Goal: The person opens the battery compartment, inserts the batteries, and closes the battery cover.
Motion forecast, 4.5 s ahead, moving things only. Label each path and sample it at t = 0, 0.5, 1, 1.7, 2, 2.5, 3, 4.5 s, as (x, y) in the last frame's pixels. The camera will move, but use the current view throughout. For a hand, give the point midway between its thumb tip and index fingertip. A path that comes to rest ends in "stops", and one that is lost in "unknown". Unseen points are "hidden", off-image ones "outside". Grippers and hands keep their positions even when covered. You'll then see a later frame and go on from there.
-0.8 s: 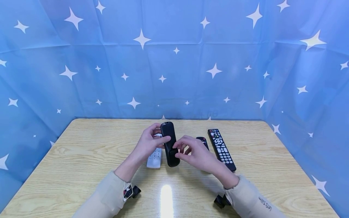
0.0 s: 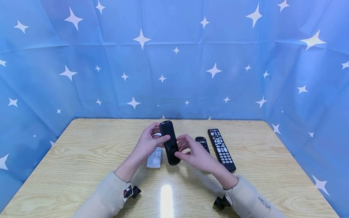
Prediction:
black remote control: (170, 143) (171, 143) (170, 143) (170, 141) (172, 140) (171, 139) (170, 139) (144, 143)
left hand: (172, 132) (173, 133) (172, 133) (172, 132) (173, 132) (174, 134) (172, 130) (150, 134)
right hand: (179, 147) (179, 150) (180, 148) (178, 152) (178, 150) (178, 148) (176, 149) (191, 147)

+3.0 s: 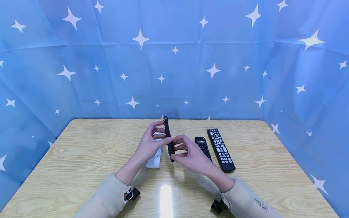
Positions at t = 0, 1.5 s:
black remote control: (169, 139) (143, 143)
left hand: (171, 130) (149, 134)
right hand: (176, 149) (190, 147)

